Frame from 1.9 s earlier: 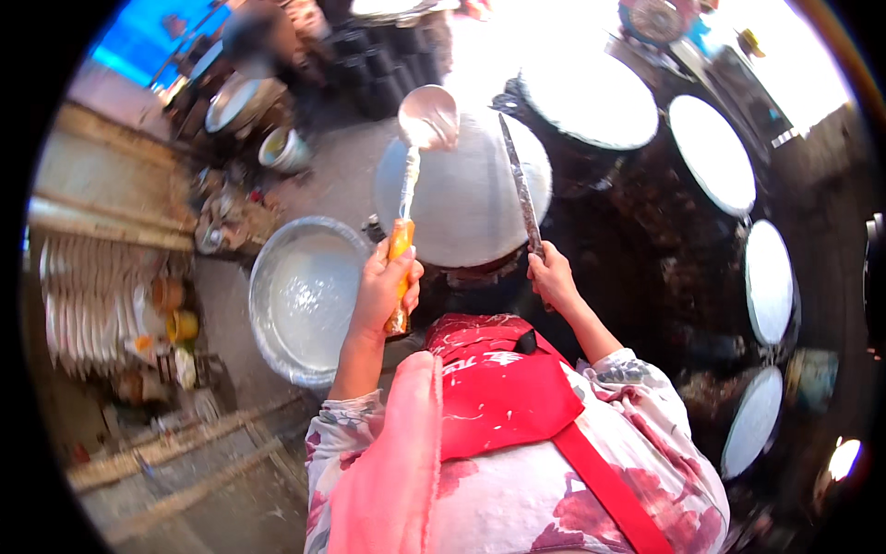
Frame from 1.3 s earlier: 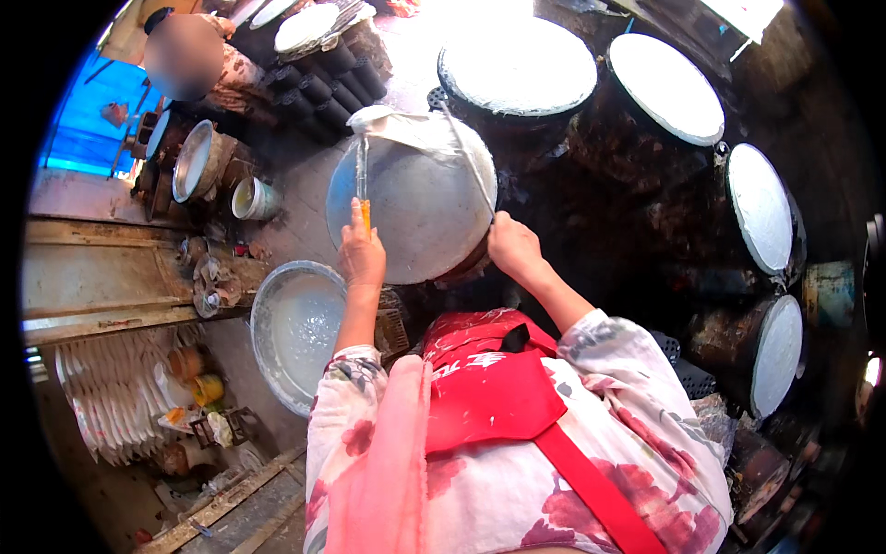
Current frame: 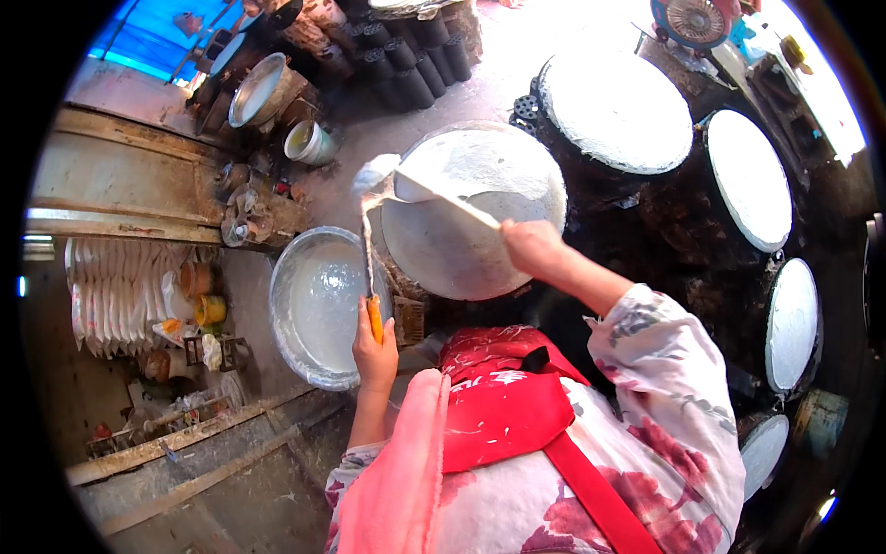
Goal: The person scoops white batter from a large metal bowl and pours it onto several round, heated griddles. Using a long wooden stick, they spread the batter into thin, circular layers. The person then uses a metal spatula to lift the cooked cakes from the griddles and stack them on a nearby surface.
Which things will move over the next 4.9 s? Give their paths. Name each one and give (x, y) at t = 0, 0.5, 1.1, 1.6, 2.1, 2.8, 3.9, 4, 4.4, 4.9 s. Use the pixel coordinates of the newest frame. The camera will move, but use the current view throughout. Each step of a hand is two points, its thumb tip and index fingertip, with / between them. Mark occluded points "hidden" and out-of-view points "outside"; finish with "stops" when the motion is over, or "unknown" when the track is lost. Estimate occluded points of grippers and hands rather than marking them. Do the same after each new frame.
metal ladle with orange handle: (368, 249) (364, 262) (389, 263) (414, 299) (359, 304) (386, 284) (389, 300) (393, 300) (433, 268) (433, 260)
long flat batter spreader stick: (461, 205) (480, 159) (465, 213) (553, 277) (495, 300) (498, 292) (518, 148) (491, 186) (509, 218) (536, 207)
left hand: (392, 321)/(362, 295) (395, 334)/(369, 313) (414, 333)/(402, 311) (423, 360)/(418, 337) (357, 364)/(372, 337) (366, 323)/(399, 310) (368, 360)/(398, 338) (376, 364)/(403, 340) (408, 336)/(441, 314) (429, 306)/(449, 292)
right hand: (518, 233)/(518, 229) (535, 202)/(534, 199) (519, 223)/(517, 220) (616, 333)/(621, 330) (507, 356)/(502, 362) (516, 347)/(520, 351) (558, 191)/(560, 194) (543, 215)/(542, 215) (556, 266)/(558, 270) (562, 254)/(563, 253)

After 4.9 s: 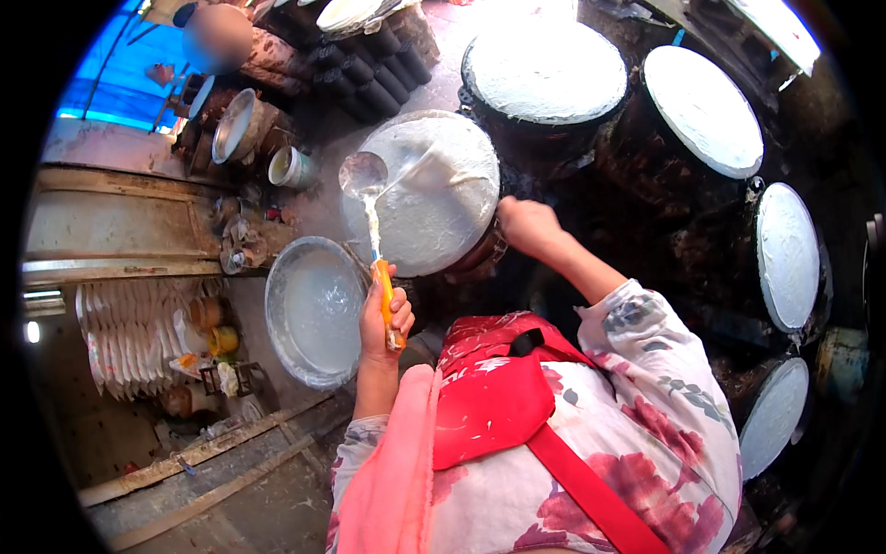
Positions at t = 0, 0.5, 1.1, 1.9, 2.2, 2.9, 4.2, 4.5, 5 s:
metal ladle with orange handle: (374, 238) (371, 259) (371, 264) (289, 309) (287, 334) (293, 358) (349, 357) stops
long flat batter spreader stick: (473, 177) (505, 188) (409, 238) (390, 253) (403, 231) (406, 291) (359, 350) stops
left hand: (375, 280)/(394, 266) (381, 292)/(388, 287) (375, 293)/(387, 289) (284, 343)/(299, 326) (284, 363)/(297, 349) (298, 385)/(309, 372) (352, 397)/(360, 393) (263, 501)/(257, 495) (242, 546)/(237, 545)
right hand: (508, 217)/(510, 217) (528, 242)/(533, 245) (438, 283)/(447, 286) (461, 258)/(467, 255) (475, 256)/(479, 254) (468, 305)/(480, 300) (387, 364)/(398, 349) (388, 335)/(398, 327) (320, 418)/(320, 412)

